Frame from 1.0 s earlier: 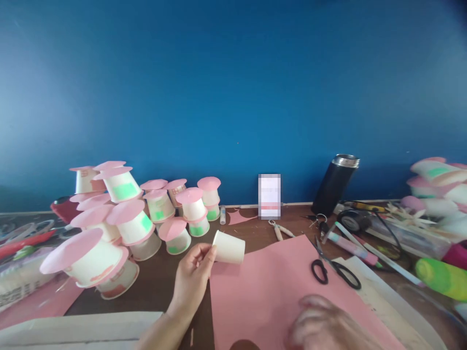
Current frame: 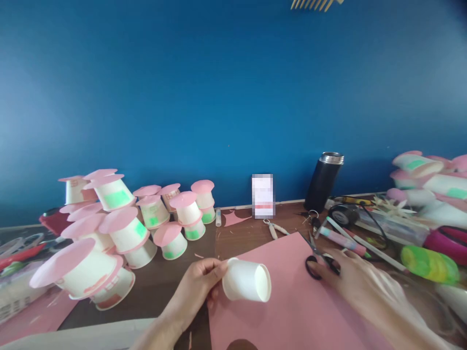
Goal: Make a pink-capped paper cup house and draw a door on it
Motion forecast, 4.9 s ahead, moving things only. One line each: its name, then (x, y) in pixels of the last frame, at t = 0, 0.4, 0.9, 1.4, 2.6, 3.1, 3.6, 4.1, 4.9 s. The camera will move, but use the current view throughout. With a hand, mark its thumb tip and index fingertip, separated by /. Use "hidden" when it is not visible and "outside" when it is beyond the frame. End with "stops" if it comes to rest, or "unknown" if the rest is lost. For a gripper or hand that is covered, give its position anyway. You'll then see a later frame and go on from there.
white paper cup: (247, 281) (239, 283) (237, 286) (237, 290) stops
black-handled scissors: (317, 256) (322, 257) (330, 251) (322, 262) stops
white marker with pink end: hidden hidden hidden hidden (323, 242) (288, 311) (317, 345) (301, 317) (282, 295)
pink marker cap: hidden hidden hidden hidden (306, 219) (248, 319) outside (262, 334) hidden
left hand: (228, 261)/(226, 280) (224, 264)/(221, 259) (240, 291)/(240, 258) (239, 296)/(237, 261) (232, 294)/(226, 257) (241, 316)/(245, 304) outside/(263, 334) (250, 329)/(246, 324) (206, 259)/(206, 241)
right hand: (316, 257)/(321, 253) (323, 257)/(322, 255) (328, 254)/(323, 249) (382, 241)/(370, 230) (333, 254)/(323, 236) unknown

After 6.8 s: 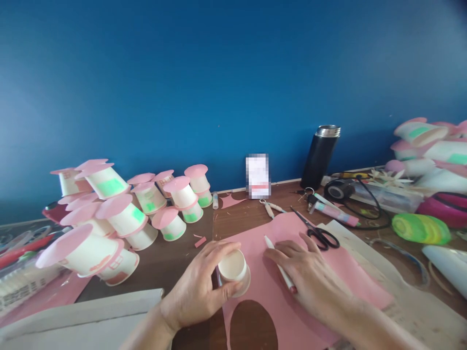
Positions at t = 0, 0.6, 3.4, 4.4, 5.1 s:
white paper cup: (234, 271) (234, 273) (216, 282) (216, 281) (222, 277)
white marker with pink end: (281, 265) (281, 265) hidden (265, 311) (271, 297)

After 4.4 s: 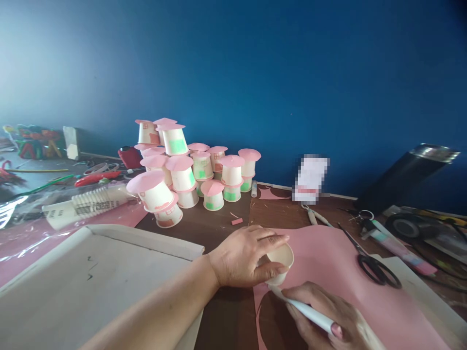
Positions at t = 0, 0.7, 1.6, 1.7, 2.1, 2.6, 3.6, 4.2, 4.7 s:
white marker with pink end: (306, 311) (317, 302) (323, 284) (324, 283) (324, 280) (325, 277) (322, 265) (320, 255) (315, 252)
right hand: (298, 308)/(285, 306) (304, 297)/(297, 304) (315, 285)/(311, 291) (316, 284)/(311, 290) (316, 279)/(307, 280) (318, 279)/(310, 281) (312, 262)/(304, 269) (309, 251)/(311, 272) (304, 246)/(303, 259)

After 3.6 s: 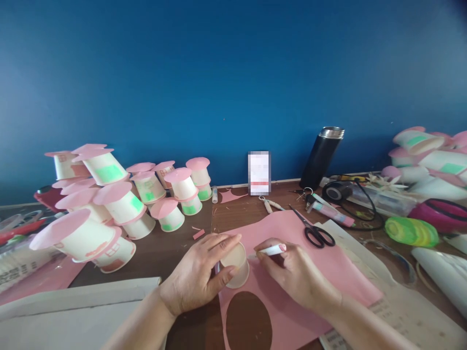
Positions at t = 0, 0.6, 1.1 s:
white marker with pink end: (269, 252) (269, 242) (266, 241)
right hand: (261, 253)/(256, 262) (259, 243)/(264, 261) (257, 238)/(259, 250)

